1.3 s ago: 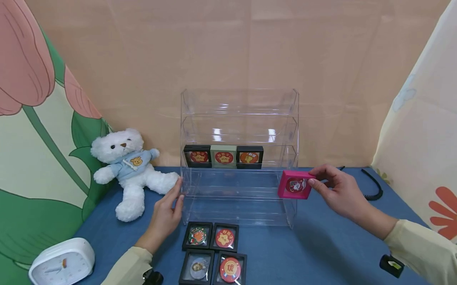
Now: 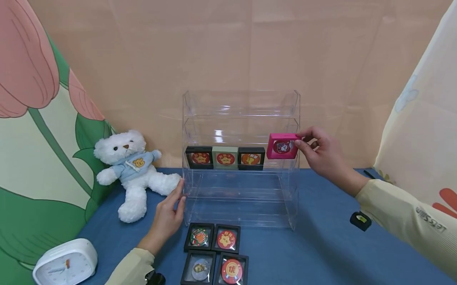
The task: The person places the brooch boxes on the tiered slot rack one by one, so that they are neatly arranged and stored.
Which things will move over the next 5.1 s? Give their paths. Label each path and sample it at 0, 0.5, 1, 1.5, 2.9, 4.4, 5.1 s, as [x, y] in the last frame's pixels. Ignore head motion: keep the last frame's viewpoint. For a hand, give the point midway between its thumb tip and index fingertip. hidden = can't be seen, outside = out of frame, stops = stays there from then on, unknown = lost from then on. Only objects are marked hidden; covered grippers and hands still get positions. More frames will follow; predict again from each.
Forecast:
pink brooch box: [283, 146] [282, 143] [279, 153] [278, 155] [277, 160] stops
right hand: [293, 139] [292, 138] [287, 147] [285, 148] [283, 158] [239, 217] [233, 256]

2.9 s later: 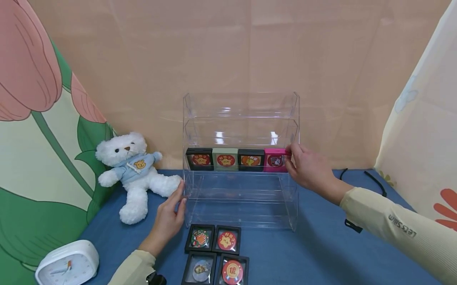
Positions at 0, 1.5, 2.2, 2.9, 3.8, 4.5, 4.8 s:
black box with red and gold character brooch: [233, 272] [233, 272] [233, 272] [232, 272] [231, 276] [246, 284] [253, 282]
right hand: [282, 159] [240, 218] [234, 257] [238, 274] [238, 273] [253, 276] [260, 273]

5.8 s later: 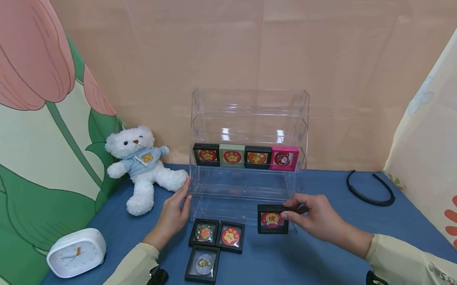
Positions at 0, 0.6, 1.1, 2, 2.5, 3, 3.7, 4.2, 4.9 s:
black box with red and gold character brooch: [273, 219] [257, 197] [236, 179] [226, 184] [218, 184] [208, 183] stops
right hand: [278, 214] [264, 193] [243, 177] [230, 181] [224, 181] [215, 180] [212, 179] [219, 184] [235, 230]

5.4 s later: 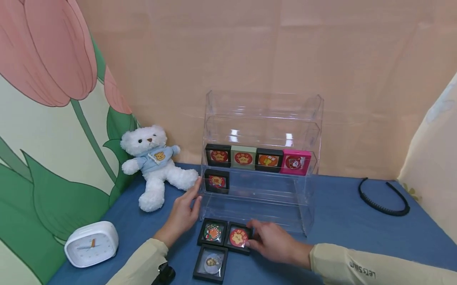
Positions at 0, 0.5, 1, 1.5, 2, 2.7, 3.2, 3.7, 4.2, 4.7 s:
black box with red paw brooch: [239, 238] [239, 238] [245, 243] [254, 253] [253, 254] [255, 255] [257, 239] [254, 213] [249, 180] [245, 180]
right hand: [242, 236] [242, 235] [248, 241] [256, 246] [256, 249] [259, 243] [262, 228] [260, 204] [256, 176] [251, 176]

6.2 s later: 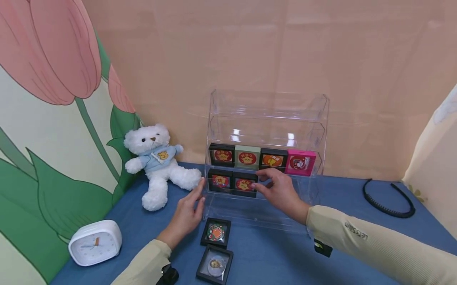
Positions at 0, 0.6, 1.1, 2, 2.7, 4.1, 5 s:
black box with green and orange brooch: [216, 233] [216, 233] [216, 232] [217, 232] [237, 239] [270, 233] [276, 180]
right hand: [251, 182] [242, 210] [223, 234] [220, 229] [240, 236] [276, 228] [284, 178]

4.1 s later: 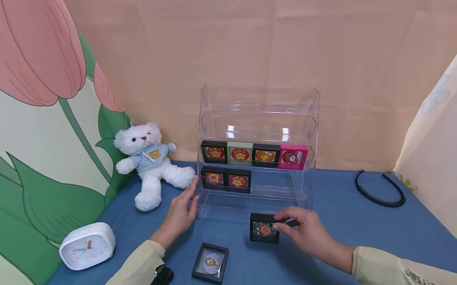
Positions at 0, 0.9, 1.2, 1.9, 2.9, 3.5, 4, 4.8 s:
black box with green and orange brooch: [264, 229] [269, 175] [266, 178] [264, 184] stops
right hand: [270, 224] [277, 173] [273, 175] [270, 182] [268, 181] [225, 250] [219, 259] [224, 259]

